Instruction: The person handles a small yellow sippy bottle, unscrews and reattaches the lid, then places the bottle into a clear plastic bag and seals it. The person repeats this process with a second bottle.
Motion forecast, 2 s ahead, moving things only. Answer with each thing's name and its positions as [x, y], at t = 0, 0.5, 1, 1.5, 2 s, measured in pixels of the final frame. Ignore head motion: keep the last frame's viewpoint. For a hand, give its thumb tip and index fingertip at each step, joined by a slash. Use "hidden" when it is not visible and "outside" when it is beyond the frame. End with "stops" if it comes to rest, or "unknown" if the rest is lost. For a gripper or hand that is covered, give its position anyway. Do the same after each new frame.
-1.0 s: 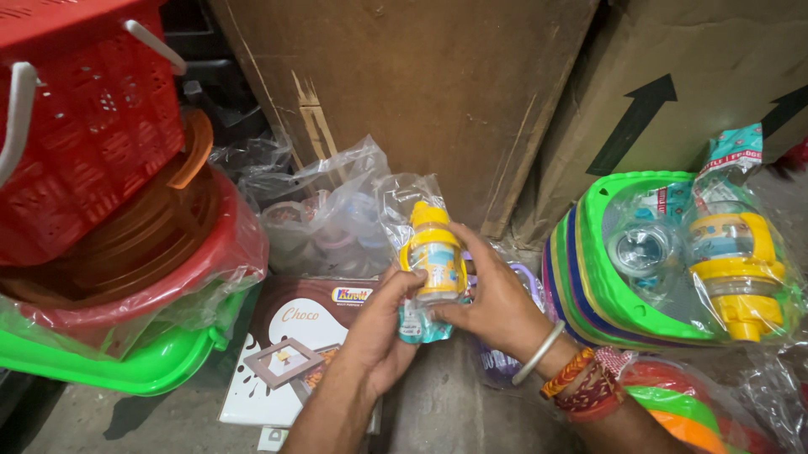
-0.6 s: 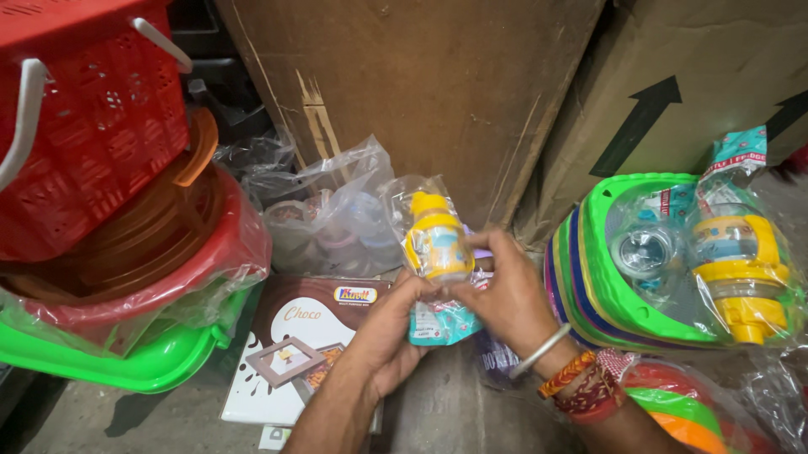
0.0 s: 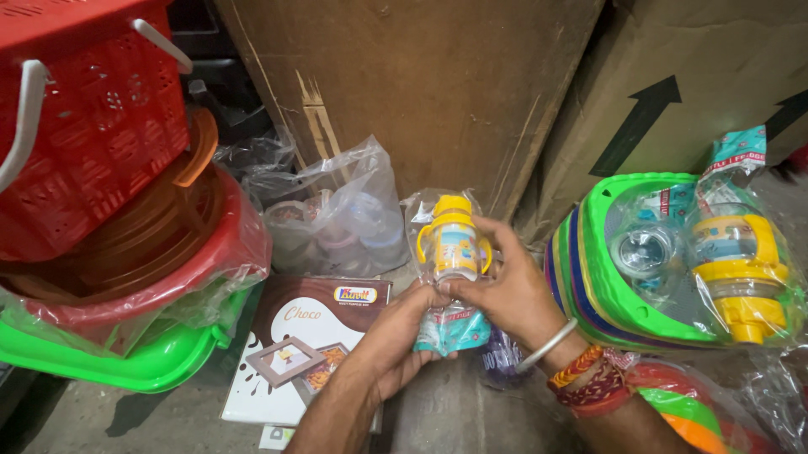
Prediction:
left hand: [444, 295]/[459, 286] [443, 285]/[417, 235] [424, 275]/[424, 268] [431, 276]/[432, 269] [407, 291]/[429, 250]
right hand: [447, 287]/[469, 224] [455, 277]/[491, 236] [458, 282]/[470, 232] [461, 273]/[478, 248] [478, 257]/[490, 238]

